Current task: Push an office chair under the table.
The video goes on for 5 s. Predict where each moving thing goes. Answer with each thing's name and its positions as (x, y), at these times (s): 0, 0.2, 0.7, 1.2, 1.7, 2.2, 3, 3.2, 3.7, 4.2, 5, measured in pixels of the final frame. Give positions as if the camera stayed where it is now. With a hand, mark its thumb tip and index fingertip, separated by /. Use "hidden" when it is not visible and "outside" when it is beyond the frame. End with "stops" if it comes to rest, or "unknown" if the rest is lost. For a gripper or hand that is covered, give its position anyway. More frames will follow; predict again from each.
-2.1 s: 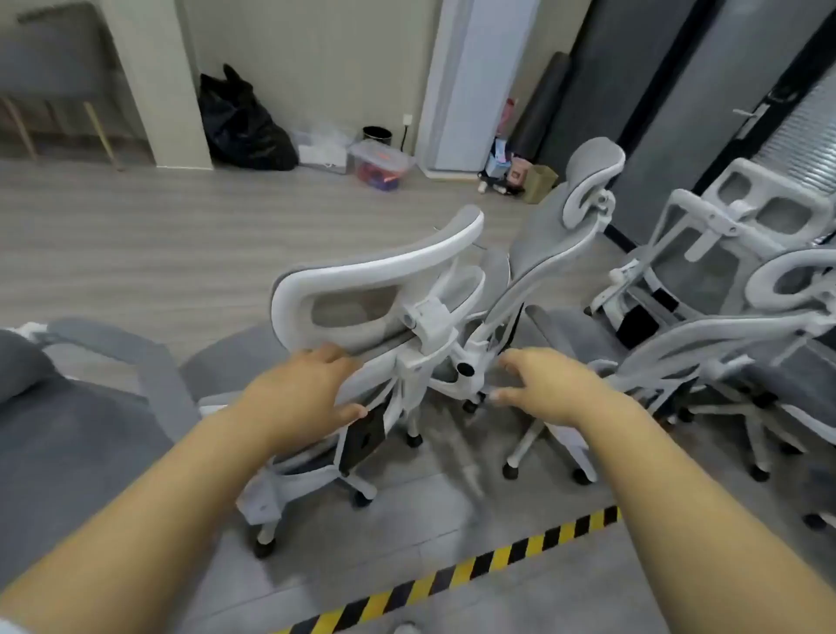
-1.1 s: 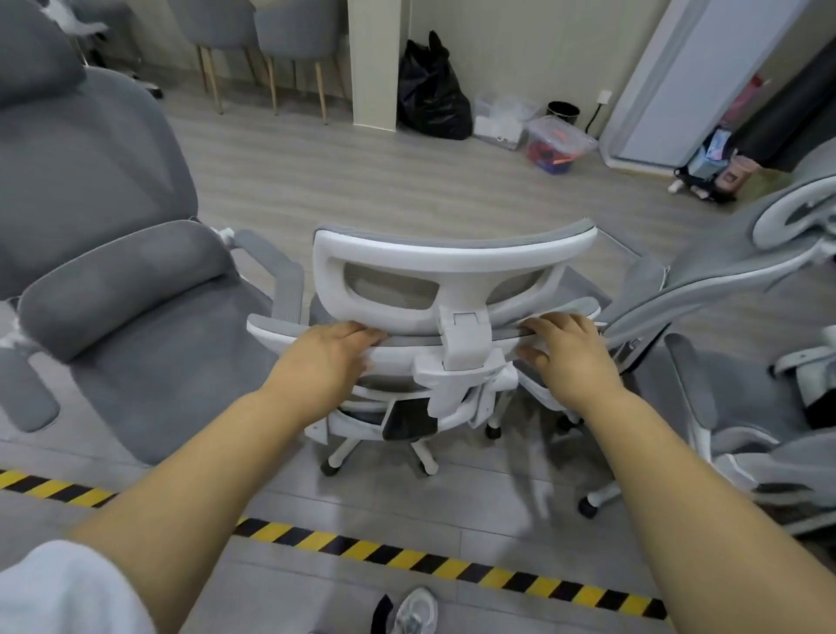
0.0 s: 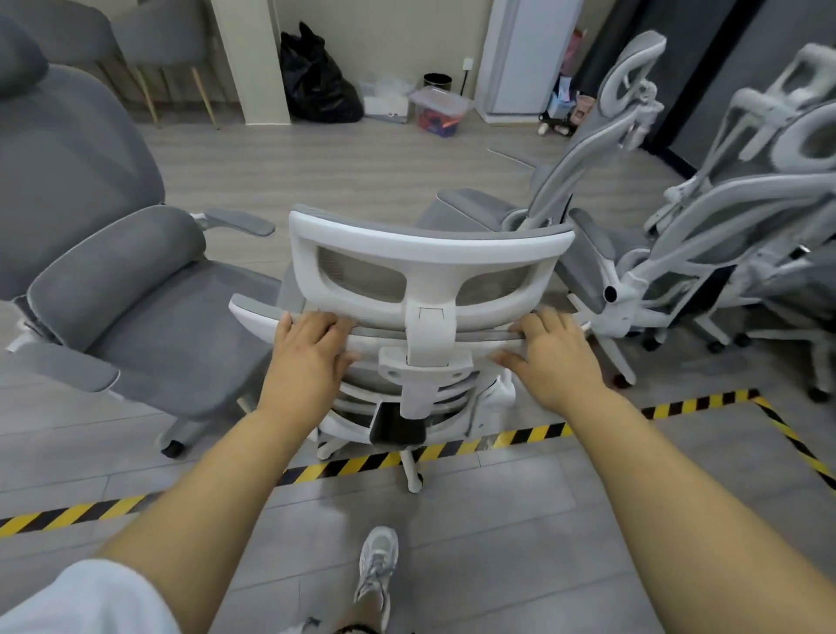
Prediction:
white-framed gray mesh office chair: (411, 366) (434, 426) (547, 543) outside outside hidden hidden hidden hidden hidden hidden
left hand: (351, 354)/(350, 324) (371, 399)/(367, 368) (470, 476)/(469, 443) (641, 590)/(651, 549) outside outside unknown
right hand: (491, 351)/(514, 329) (526, 406)/(553, 381) (658, 564)/(699, 536) outside outside unknown

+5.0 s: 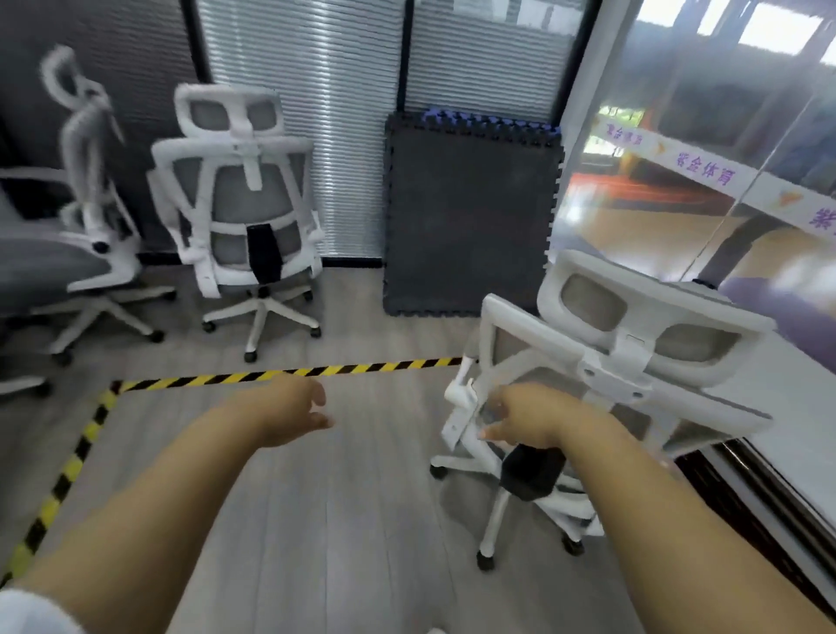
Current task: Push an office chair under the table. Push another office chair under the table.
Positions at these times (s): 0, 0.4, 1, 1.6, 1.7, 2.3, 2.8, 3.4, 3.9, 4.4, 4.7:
left hand: (330, 417)/(319, 401) (65, 423)/(51, 413) outside outside outside outside outside outside outside outside outside
right hand: (472, 432)/(480, 408) (239, 375)/(252, 350) outside outside outside outside outside outside outside outside outside

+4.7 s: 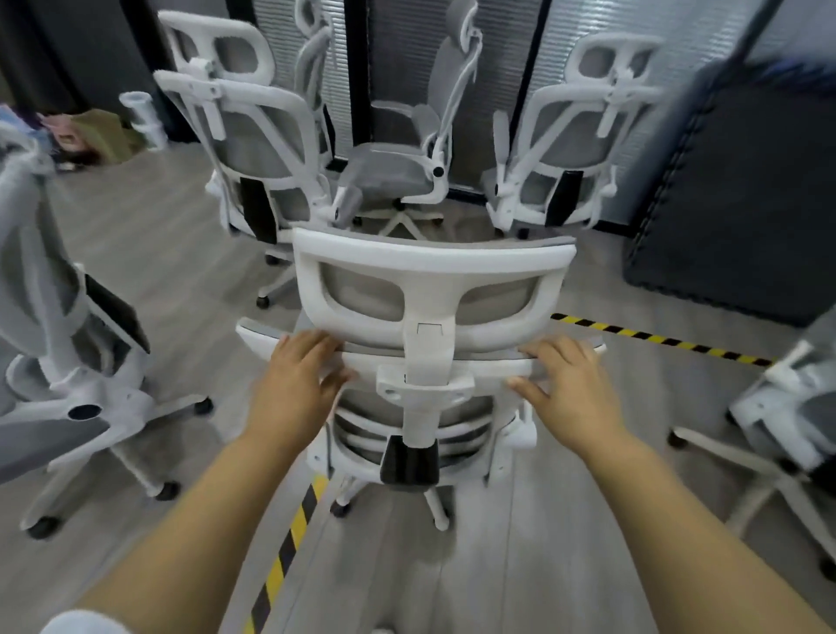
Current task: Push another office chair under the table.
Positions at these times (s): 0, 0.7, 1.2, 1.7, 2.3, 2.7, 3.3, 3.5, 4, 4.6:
white-framed gray mesh office chair: (418, 399) outside outside outside hidden hidden hidden hidden hidden hidden
left hand: (348, 372)/(338, 343) outside/(491, 589) outside outside unknown
right hand: (511, 382)/(524, 355) outside outside unknown

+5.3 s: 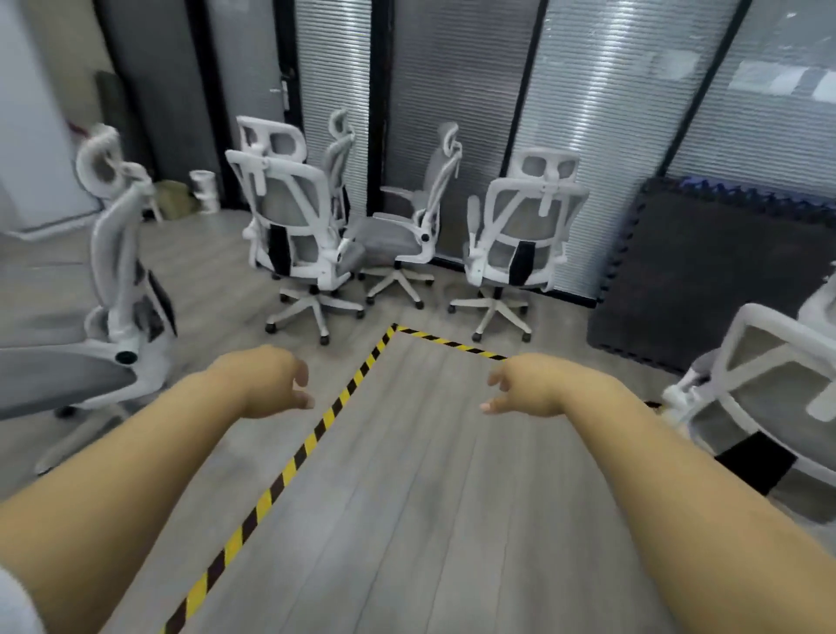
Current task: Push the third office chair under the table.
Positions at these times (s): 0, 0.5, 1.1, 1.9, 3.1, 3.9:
white-framed gray mesh office chair: (118, 294) (118, 294) (118, 294) (122, 278) (123, 292) (178, 327)
left hand: (316, 396)/(303, 379) (224, 291)/(213, 286) (159, 239)/(147, 243) (155, 195)/(131, 183) (146, 191)/(130, 202) (218, 222)/(203, 221)
right hand: (474, 402)/(482, 377) (341, 271)/(346, 262) (250, 222)/(256, 219) (212, 196)/(210, 195) (147, 180)/(134, 176) (210, 201)/(199, 199)

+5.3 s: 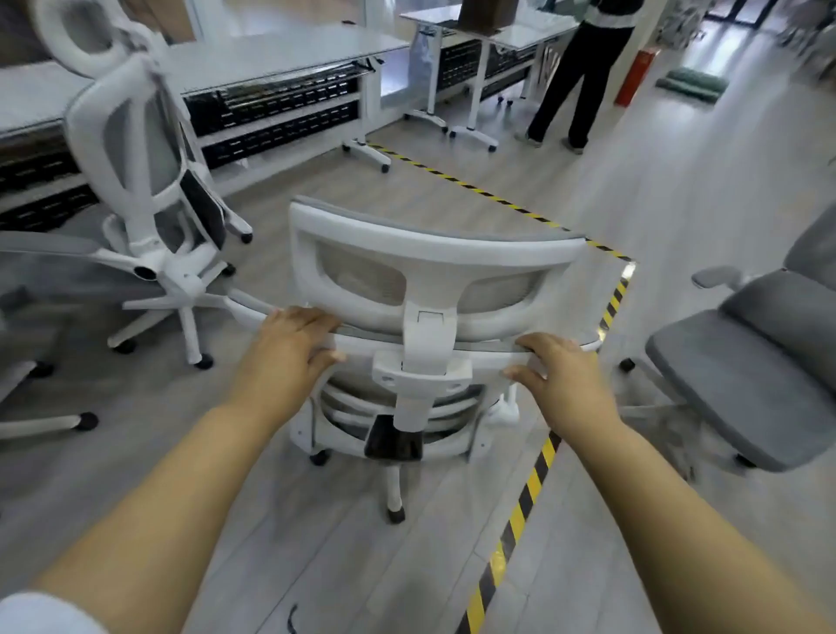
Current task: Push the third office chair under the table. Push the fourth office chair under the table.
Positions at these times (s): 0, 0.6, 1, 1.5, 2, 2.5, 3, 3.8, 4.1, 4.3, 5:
white-framed gray mesh office chair: (408, 386) (347, 207) (346, 146) (345, 89) (316, 60) (304, 42) (310, 24) (335, 11) hidden hidden hidden
left hand: (343, 350)/(341, 322) (306, 190)/(302, 178) (305, 144)/(298, 129) (304, 92)/(295, 79) (287, 67)/(279, 56) (272, 53)/(265, 44) (272, 43)/(260, 28) (283, 94)/(272, 102) (331, 165)/(315, 180) (372, 223)/(360, 245) outside
right hand: (506, 364)/(519, 342) (418, 194)/(425, 184) (398, 140)/(404, 133) (381, 90)/(385, 85) (355, 60)/(358, 56) (335, 45)/(338, 42) (330, 39)/(330, 39) (306, 66)/(286, 64) (305, 126)/(274, 130) (305, 176)/(264, 186) (281, 611)/outside

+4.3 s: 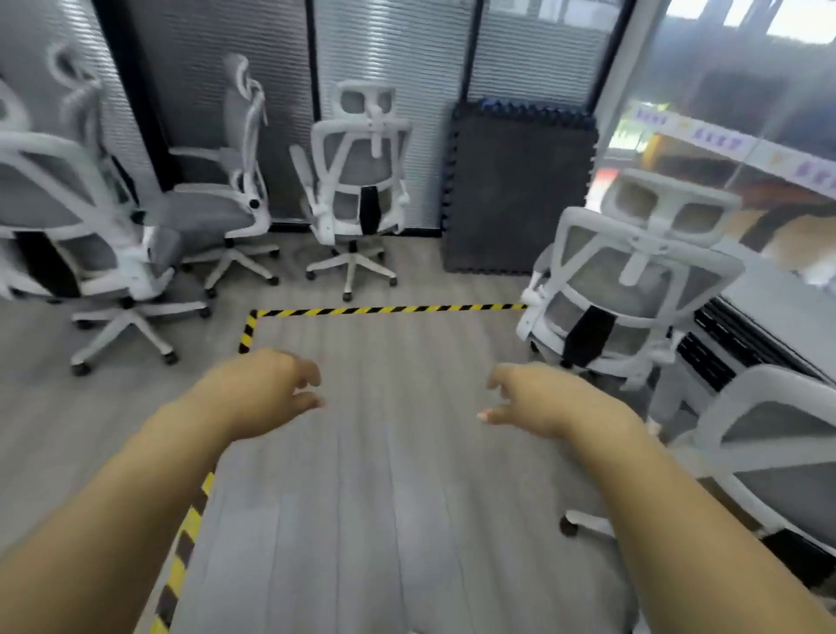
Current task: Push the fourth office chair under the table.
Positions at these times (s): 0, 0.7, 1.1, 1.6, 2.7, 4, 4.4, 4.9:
white-framed gray mesh office chair: (65, 222) (65, 222) (65, 222) (65, 222) (50, 232) (62, 275) (46, 302) (80, 335)
left hand: (334, 395)/(328, 380) (99, 268)/(89, 270) (6, 212)/outside outside outside outside outside outside
right hand: (477, 416)/(488, 382) (212, 242)/(216, 230) (118, 196)/(128, 190) (68, 166)/(74, 163) outside/(15, 138) outside outside outside

